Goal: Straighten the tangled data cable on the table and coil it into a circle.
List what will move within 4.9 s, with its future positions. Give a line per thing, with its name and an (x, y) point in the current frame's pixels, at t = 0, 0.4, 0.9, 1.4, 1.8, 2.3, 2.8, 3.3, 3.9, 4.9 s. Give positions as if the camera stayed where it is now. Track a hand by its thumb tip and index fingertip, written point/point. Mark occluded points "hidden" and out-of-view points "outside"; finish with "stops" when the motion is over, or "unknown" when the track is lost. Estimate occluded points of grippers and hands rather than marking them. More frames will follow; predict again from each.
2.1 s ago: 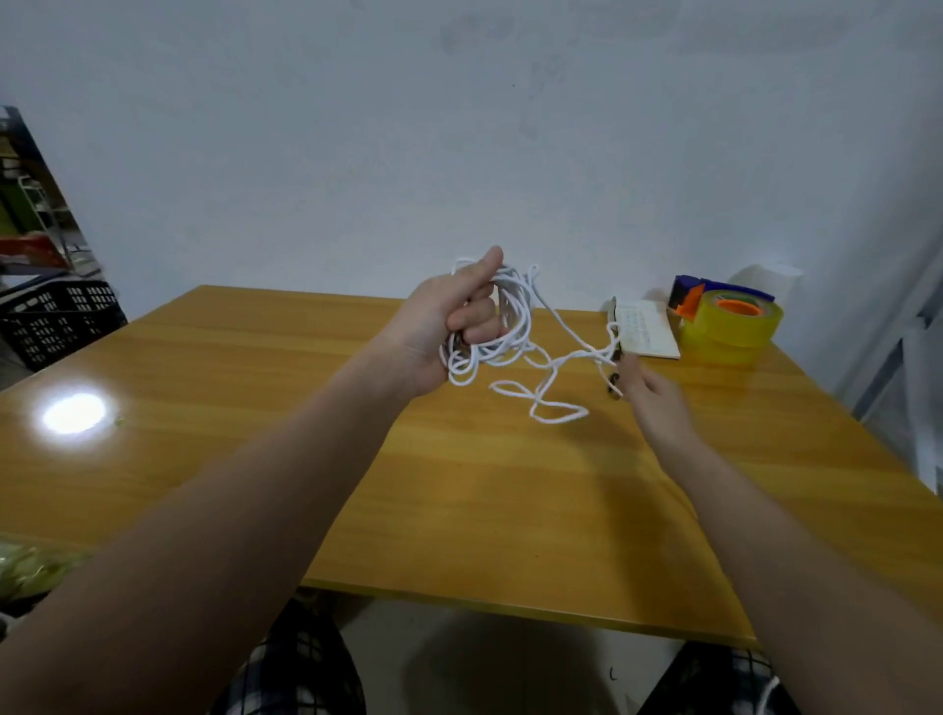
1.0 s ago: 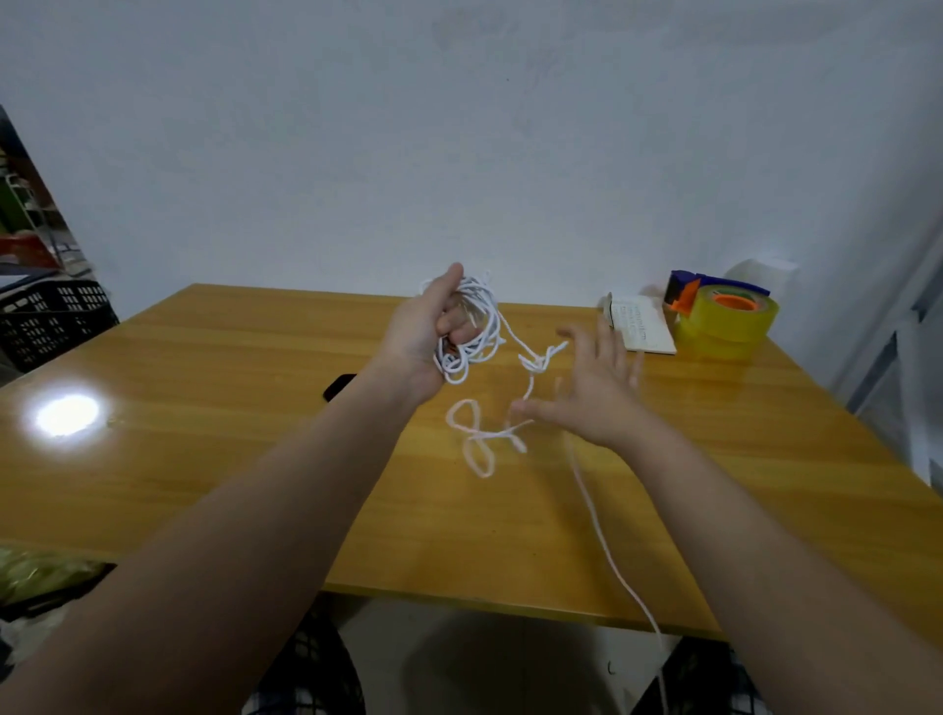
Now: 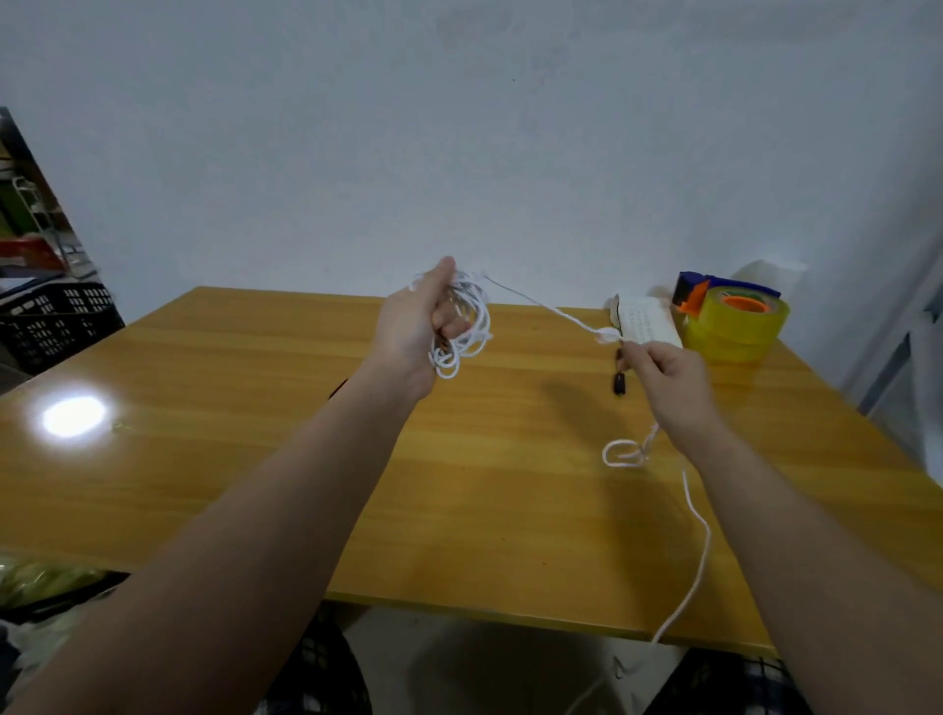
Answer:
white data cable: (464, 324) (515, 297) (453, 305) (489, 349) (523, 385) (504, 365) (484, 386) (529, 352) (483, 318) (484, 356)
left hand: (445, 259)/(430, 291) (497, 231)/(490, 264) (474, 287)/(458, 295) (512, 337)/(507, 354) (552, 319)/(523, 410) (509, 308)/(484, 342) (507, 360)/(486, 380) (533, 304)/(511, 331) (505, 328)/(484, 322) (507, 366)/(488, 358)
right hand: (630, 344)/(619, 371) (610, 416)/(591, 407) (506, 468)/(551, 487) (559, 344)/(543, 350) (587, 300)/(583, 320) (581, 355)/(593, 384) (624, 281)/(613, 303) (564, 368)/(577, 424) (508, 432)/(496, 388) (597, 414)/(586, 406)

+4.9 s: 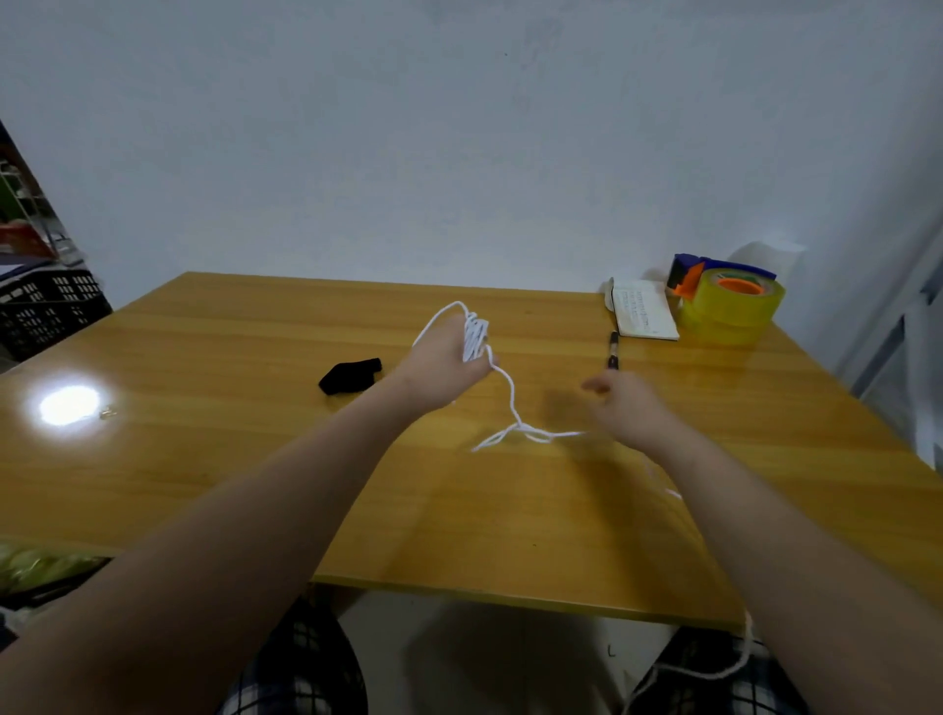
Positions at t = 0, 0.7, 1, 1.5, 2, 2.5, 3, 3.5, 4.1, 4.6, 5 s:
white data cable: (474, 339) (526, 393) (506, 341) (499, 336) (468, 291) (460, 279) (462, 287) (455, 289) (471, 306) (486, 280) (460, 305)
left hand: (497, 348)/(477, 341) (575, 402)/(528, 417) (521, 296)/(521, 327) (500, 276)/(479, 312) (440, 229)/(435, 267) (486, 288)/(461, 282) (483, 313)/(467, 300) (485, 306)/(461, 300) (466, 237)/(452, 286) (473, 239)/(485, 253) (467, 245)/(478, 295)
right hand: (589, 397)/(578, 390) (539, 305)/(576, 309) (551, 330)/(594, 333) (598, 302)/(584, 310) (621, 319)/(611, 387) (538, 425)/(470, 396) (553, 376)/(538, 379) (539, 351)/(529, 348) (599, 294)/(616, 319) (544, 369)/(556, 410) (487, 403)/(486, 405)

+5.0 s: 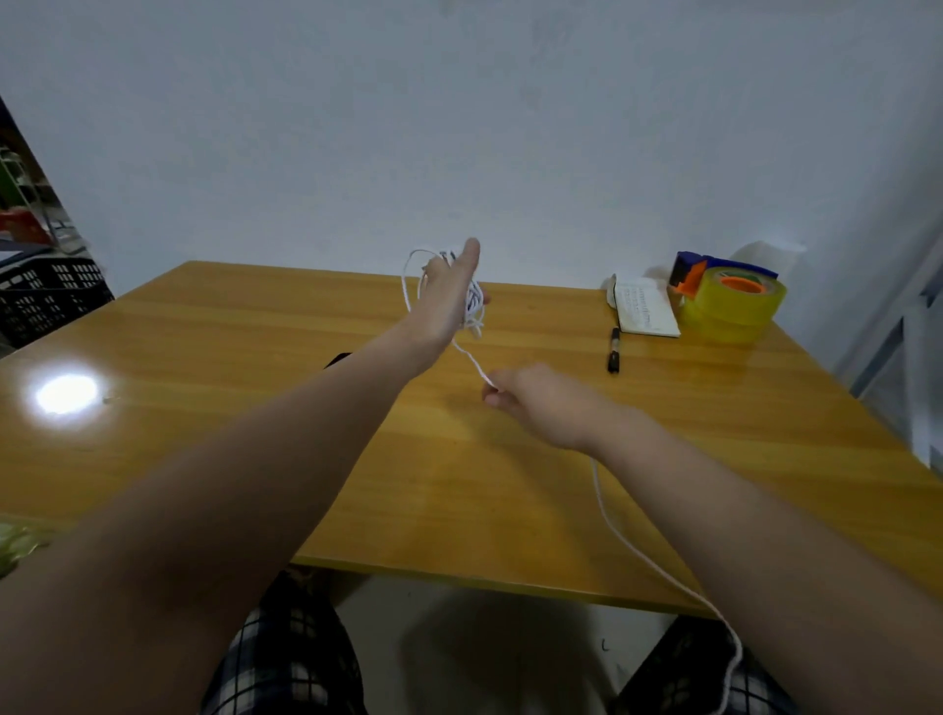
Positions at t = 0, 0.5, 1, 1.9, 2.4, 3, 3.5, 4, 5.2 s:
white data cable: (466, 295) (469, 313) (503, 337) (440, 294) (494, 377) (472, 293) (471, 300) (462, 353) (496, 368)
left hand: (474, 236)/(483, 287) (515, 363)/(470, 334) (515, 282)/(489, 322) (474, 293)/(452, 309) (538, 352)/(494, 392) (453, 243)/(445, 279) (456, 230)/(477, 272) (502, 347)/(475, 383) (480, 315)/(508, 363)
right hand: (490, 393)/(489, 396) (528, 341)/(535, 340) (581, 311)/(578, 332) (488, 387)/(505, 396) (523, 340)/(567, 359) (563, 332)/(573, 372) (505, 382)/(510, 391) (505, 334)/(511, 343) (519, 328)/(481, 343)

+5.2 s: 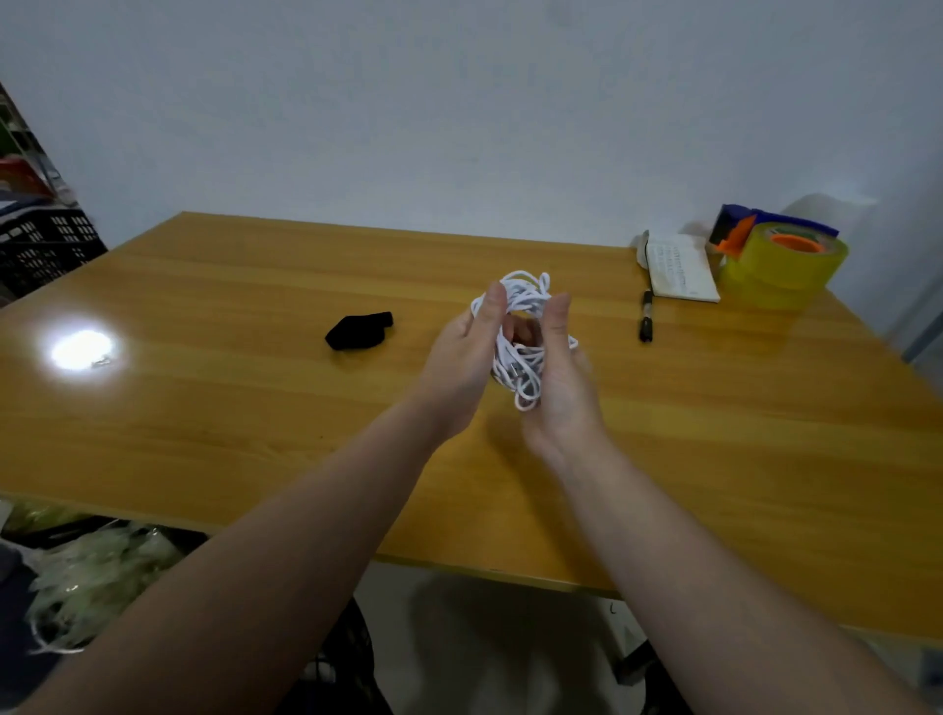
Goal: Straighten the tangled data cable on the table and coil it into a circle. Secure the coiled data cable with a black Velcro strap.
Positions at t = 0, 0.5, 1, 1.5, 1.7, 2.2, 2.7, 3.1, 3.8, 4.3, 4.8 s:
white data cable: (522, 338) (479, 343) (419, 366) (362, 399) (372, 405) (506, 431) (500, 430) (509, 430) (487, 407) (507, 419) (501, 429)
black Velcro strap: (358, 330) (358, 330) (358, 330) (355, 332) (404, 331) (531, 323) (567, 338) (552, 348) (565, 322) (580, 290) (530, 326)
left hand: (506, 276)/(534, 332) (505, 344)/(506, 348) (424, 305)/(425, 330) (340, 347)/(352, 351) (358, 351)/(357, 324) (515, 355)/(510, 365) (511, 358)/(512, 382) (527, 357)/(530, 383) (484, 338)/(484, 350) (511, 346)/(527, 369) (495, 352)/(502, 378)
right hand: (552, 292)/(503, 309) (516, 267)/(513, 323) (436, 284)/(434, 351) (370, 351)/(354, 327) (402, 331)/(403, 331) (526, 322)/(537, 303) (585, 304)/(589, 310) (525, 371)/(528, 360) (577, 331)/(563, 333) (550, 328)/(534, 287) (504, 348)/(501, 343)

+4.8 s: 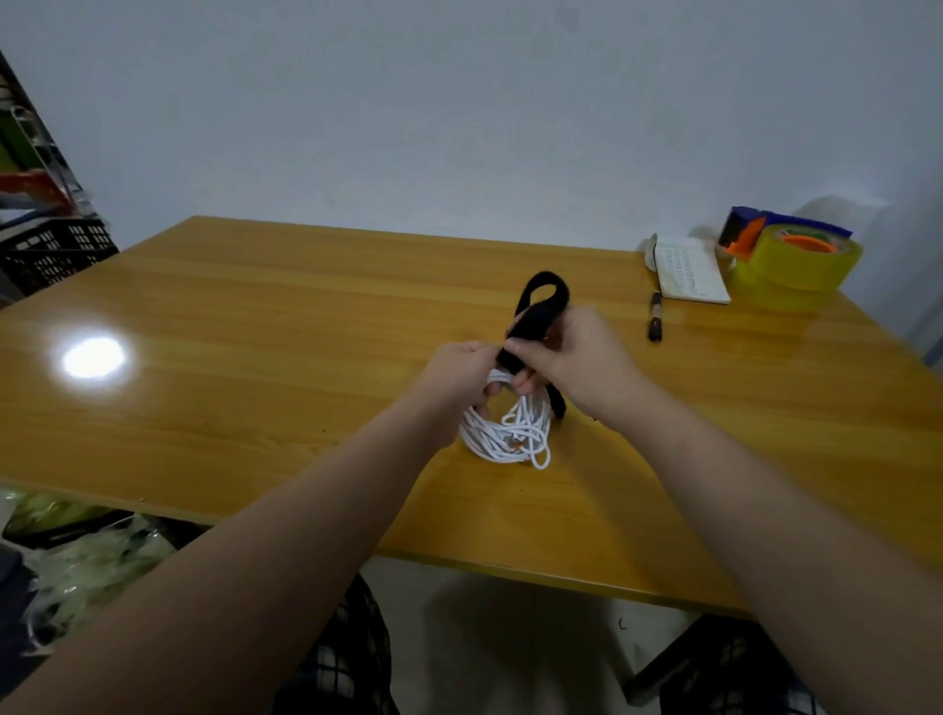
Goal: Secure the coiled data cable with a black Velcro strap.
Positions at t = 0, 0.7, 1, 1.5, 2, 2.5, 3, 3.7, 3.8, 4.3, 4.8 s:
white data cable: (507, 423) (506, 429) (505, 425) (507, 415) (512, 431) (520, 425) (539, 424) (522, 409) (518, 413) (522, 436) (514, 415)
black Velcro strap: (536, 317) (542, 330) (512, 346) (517, 348) (547, 359) (538, 360) (565, 364) (565, 339) (575, 335) (566, 349) (547, 358)
left hand: (501, 345)/(508, 371) (508, 358)/(504, 383) (496, 360)/(505, 388) (490, 345)/(504, 364) (521, 354)/(520, 380) (516, 343)/(525, 378) (560, 368)/(551, 395) (536, 345)/(531, 370) (530, 351)/(526, 374) (539, 372)/(544, 388) (518, 353)/(514, 377)
right hand: (510, 340)/(507, 335) (510, 339)/(507, 357) (513, 371)/(500, 354) (499, 381)/(510, 378) (502, 387)/(517, 344) (519, 386)/(529, 379) (526, 394)/(560, 361) (557, 344)/(570, 307) (571, 334)/(580, 297) (587, 282)/(590, 295) (581, 357)/(587, 347)

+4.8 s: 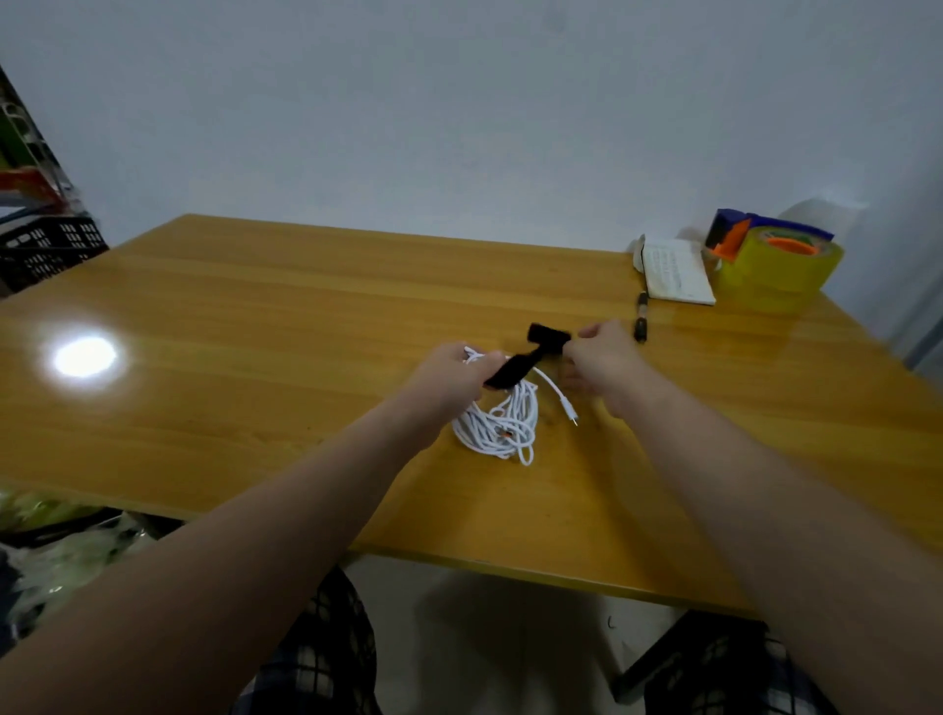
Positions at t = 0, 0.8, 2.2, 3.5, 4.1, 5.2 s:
white data cable: (498, 411) (528, 382) (513, 369) (548, 382) (547, 379) (498, 371)
black Velcro strap: (530, 355) (533, 330) (530, 331) (565, 342) (557, 341) (509, 337)
left hand: (503, 350)/(499, 374) (525, 311)/(537, 316) (510, 303)/(512, 315) (537, 334)/(554, 318) (541, 315)/(550, 310) (492, 311)/(486, 329)
right hand: (566, 355)/(573, 345) (517, 329)/(503, 356) (565, 323)/(556, 309) (534, 311)/(535, 316) (543, 315)/(522, 356) (508, 354)/(512, 360)

